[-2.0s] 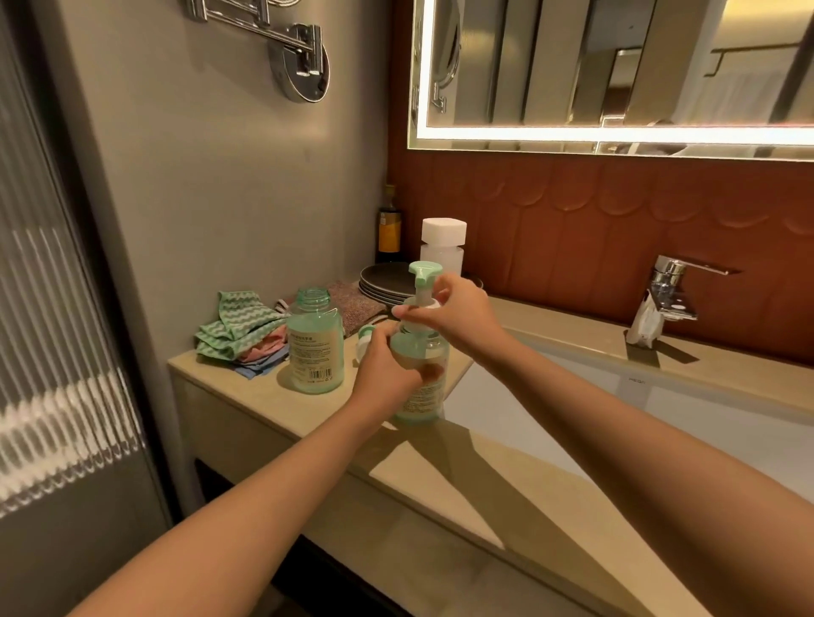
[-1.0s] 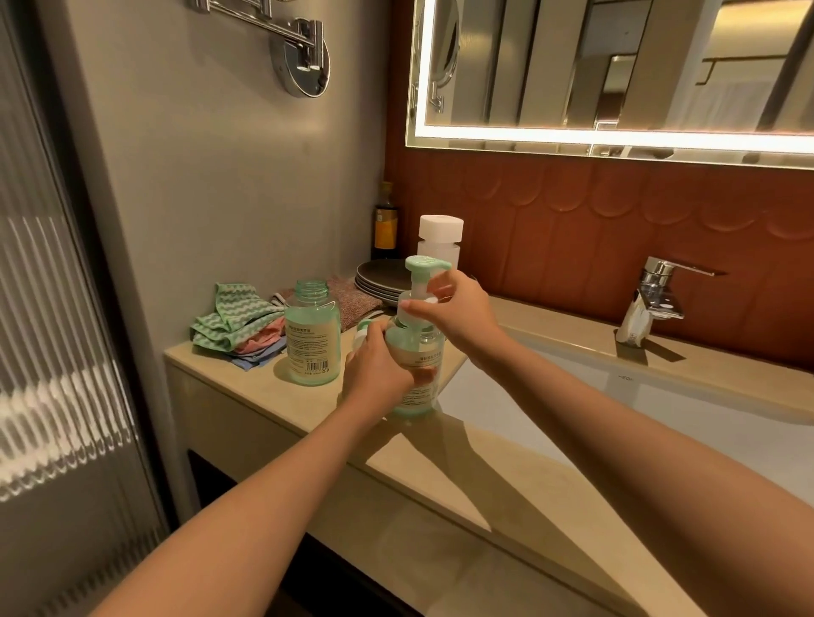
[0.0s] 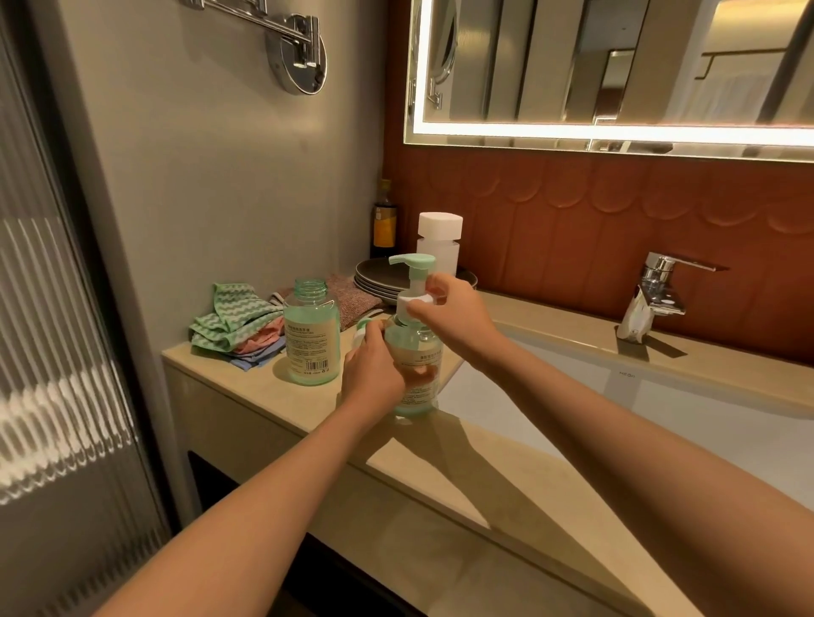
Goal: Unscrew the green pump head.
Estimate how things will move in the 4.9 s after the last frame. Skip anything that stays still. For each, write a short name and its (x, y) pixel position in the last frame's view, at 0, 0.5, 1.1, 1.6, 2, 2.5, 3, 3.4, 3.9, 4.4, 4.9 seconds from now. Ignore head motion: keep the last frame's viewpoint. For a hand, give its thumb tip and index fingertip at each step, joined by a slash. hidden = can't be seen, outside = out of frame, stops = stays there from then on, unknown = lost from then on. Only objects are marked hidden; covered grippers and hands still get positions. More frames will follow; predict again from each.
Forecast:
right hand: (399, 301)/(415, 281) (398, 297)/(408, 274) (389, 298)/(426, 284) (397, 296)/(422, 280) (399, 294)/(427, 285) (400, 299)/(424, 284) (396, 305)/(416, 279) (402, 304)/(422, 280) (388, 312)/(419, 279) (382, 310)/(414, 281) (400, 298)/(427, 273)

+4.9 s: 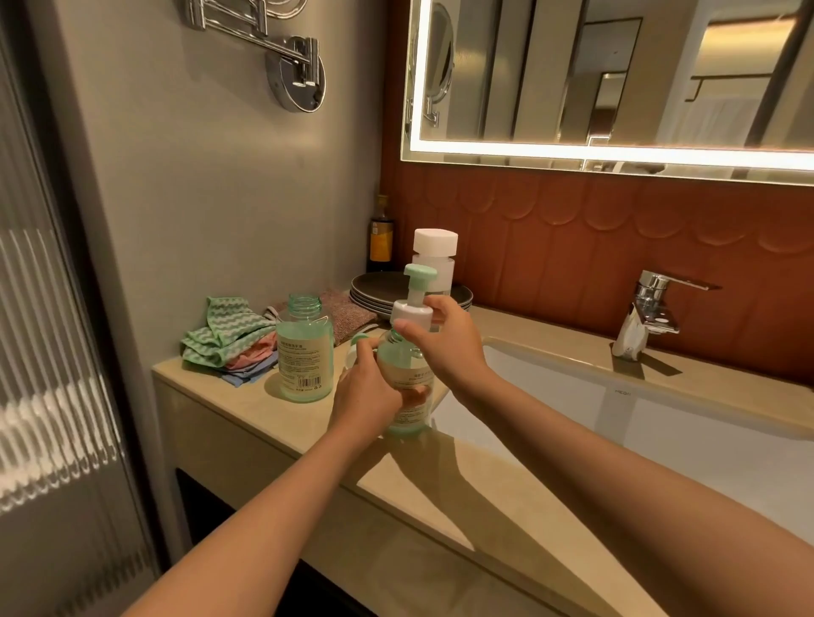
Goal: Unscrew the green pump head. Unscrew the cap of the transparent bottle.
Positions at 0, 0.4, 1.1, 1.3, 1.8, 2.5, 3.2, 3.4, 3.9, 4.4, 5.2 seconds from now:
green soap bottle: (406, 383) (387, 370) (370, 351) stops
green pump head: (416, 300) (498, 171) (407, 356) (405, 360) hidden hidden (410, 359) stops
transparent bottle with yellowish tint: (438, 275) (438, 275) (438, 275) (438, 275) (438, 275) (451, 289) (516, 289) (549, 355) (573, 468) (561, 467) (558, 480)
white bottle cap: (435, 242) (435, 242) (435, 242) (435, 242) (435, 242) (433, 243) (489, 221) (521, 263) (537, 311) (534, 307) (541, 313)
left hand: (424, 387)/(385, 343) (413, 379)/(369, 338) (397, 351)/(332, 303) (395, 322)/(344, 274) (451, 310)/(424, 287) (454, 298)/(408, 278) (514, 295)/(468, 263) (542, 345)/(497, 302) (562, 413)/(507, 345) (549, 412)/(507, 358) (561, 415)/(506, 350)
right hand: (394, 315)/(421, 290) (477, 176)/(502, 167) (397, 356)/(408, 358) (405, 364)/(411, 358) (489, 350)/(489, 349) (492, 327)/(489, 330) (560, 242)/(555, 254) (541, 217)/(568, 214) (504, 286)/(510, 284) (490, 299)/(511, 280) (497, 299)/(504, 264)

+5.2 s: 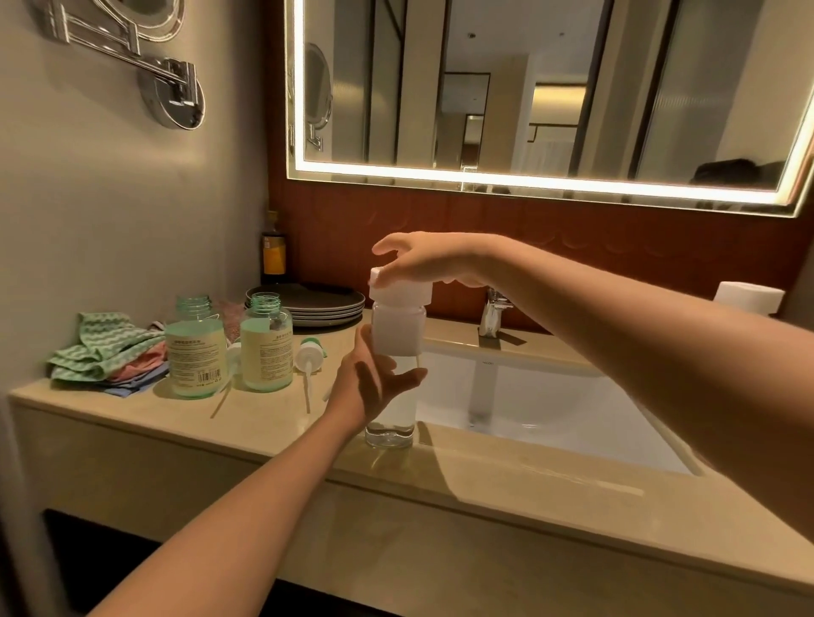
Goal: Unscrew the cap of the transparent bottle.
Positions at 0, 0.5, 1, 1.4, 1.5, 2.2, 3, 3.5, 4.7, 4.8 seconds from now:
right hand: (364, 275)/(371, 252) (362, 281)/(381, 253) (357, 283)/(372, 254) (370, 286)/(372, 270) (361, 278)/(368, 259) (352, 271)/(385, 262) (365, 262)/(372, 262) (360, 262)/(374, 250) (356, 268)/(390, 263) (363, 269)/(375, 270)

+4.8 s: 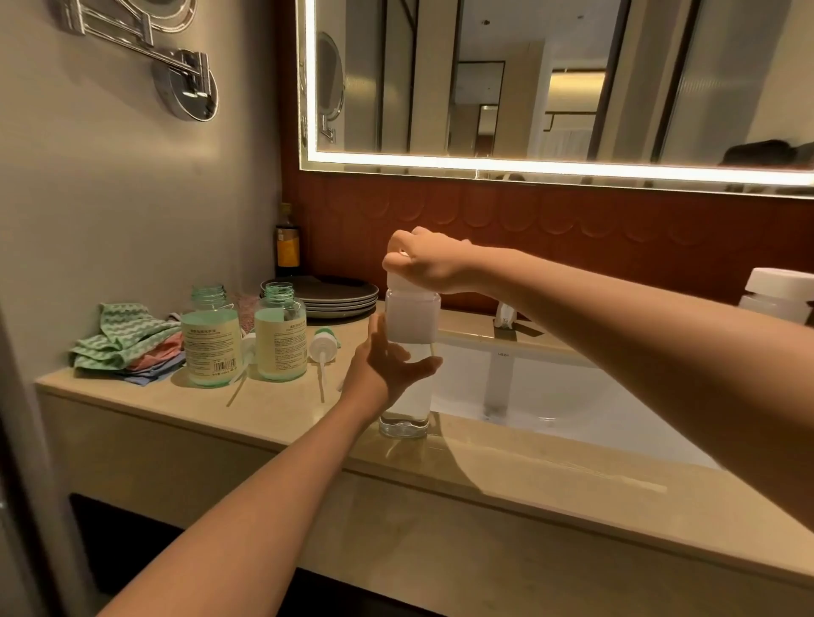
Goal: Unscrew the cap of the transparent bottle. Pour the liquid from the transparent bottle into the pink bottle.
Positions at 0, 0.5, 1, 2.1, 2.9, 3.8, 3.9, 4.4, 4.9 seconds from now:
transparent bottle with yellowish tint: (410, 359) (409, 358) (349, 349) (324, 339) stops
white bottle cap: (411, 272) (409, 270) (424, 330) (395, 429) stops
transparent bottle with pinkish tint: (775, 310) (775, 310) (775, 310) (775, 310) (775, 310) outside outside (717, 277) (608, 401)
white bottle cap: (781, 284) (781, 284) (781, 284) (781, 284) (781, 284) outside outside (713, 200) (615, 295)
left hand: (437, 351)/(394, 313) (438, 352)/(393, 317) (380, 349)/(332, 312) (499, 349)/(479, 330) (726, 261)/(719, 262) (796, 197)/(803, 202) (807, 164)/(810, 171) (694, 172)/(695, 187) (597, 266)/(599, 279)
right hand: (377, 255)/(388, 258) (378, 251)/(399, 254) (410, 317)/(423, 308) (565, 358)/(566, 348) (791, 305)/outside (776, 247)/(803, 238) (781, 219)/(807, 210) (665, 243)/(689, 238) (573, 336)/(597, 323)

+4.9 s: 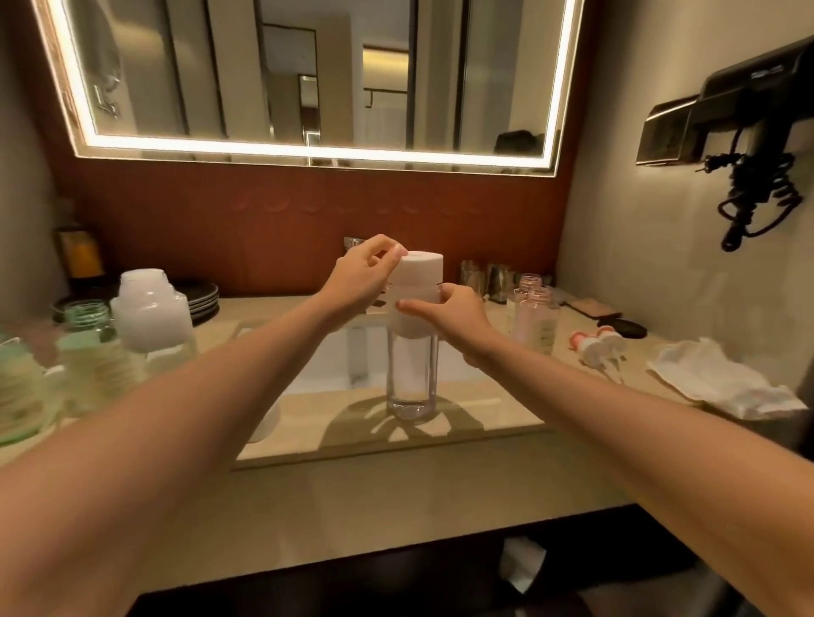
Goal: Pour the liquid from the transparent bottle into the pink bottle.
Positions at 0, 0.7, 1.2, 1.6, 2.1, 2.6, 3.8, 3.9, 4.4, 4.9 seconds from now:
left hand: (402, 245)/(407, 255) (438, 336)/(394, 295) (439, 334)/(401, 305) stops
right hand: (395, 303)/(413, 289) (384, 238)/(409, 243) (376, 247)/(400, 229) (374, 257)/(391, 229) (368, 247)/(388, 222) (370, 251)/(391, 231) (382, 245)/(396, 244) (370, 248)/(388, 227) (362, 249)/(383, 223) (376, 250)/(382, 237)

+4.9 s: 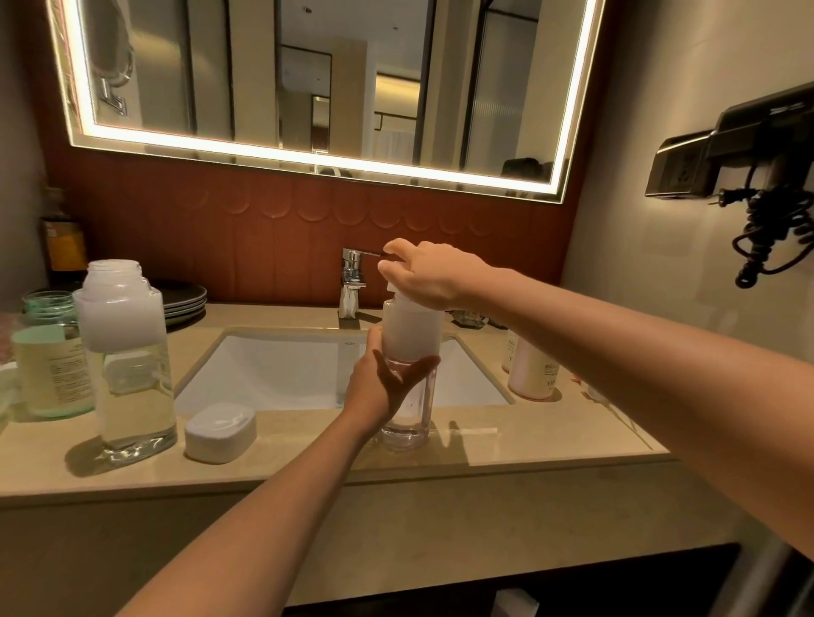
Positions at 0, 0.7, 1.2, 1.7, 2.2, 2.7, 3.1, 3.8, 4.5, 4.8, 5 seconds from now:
transparent bottle with pinkish tint: (410, 369) (409, 369) (410, 369) (409, 369) (409, 369) (409, 368) (410, 367) (502, 357) (505, 350) stops
white bottle cap: (413, 281) (411, 281) (412, 279) (410, 278) (410, 282) (414, 276) (441, 265) (579, 396) (584, 403) (584, 403) hidden
left hand: (437, 354)/(397, 320) (438, 355)/(398, 322) (438, 356)/(398, 321) (438, 357)/(398, 323) (438, 355)/(398, 321) (436, 356)/(398, 321) (439, 354)/(399, 320) (531, 351)/(493, 325) (534, 345)/(497, 319) (531, 345)/(496, 319) (527, 344)/(494, 318)
right hand: (376, 258)/(384, 246) (373, 268)/(404, 262) (363, 278)/(404, 254) (368, 277)/(402, 257) (375, 273)/(399, 266) (371, 273)/(405, 255) (416, 259)/(434, 247) (548, 389)/(570, 369) (533, 319)/(564, 306) (527, 327)/(551, 314) (530, 336)/(551, 323)

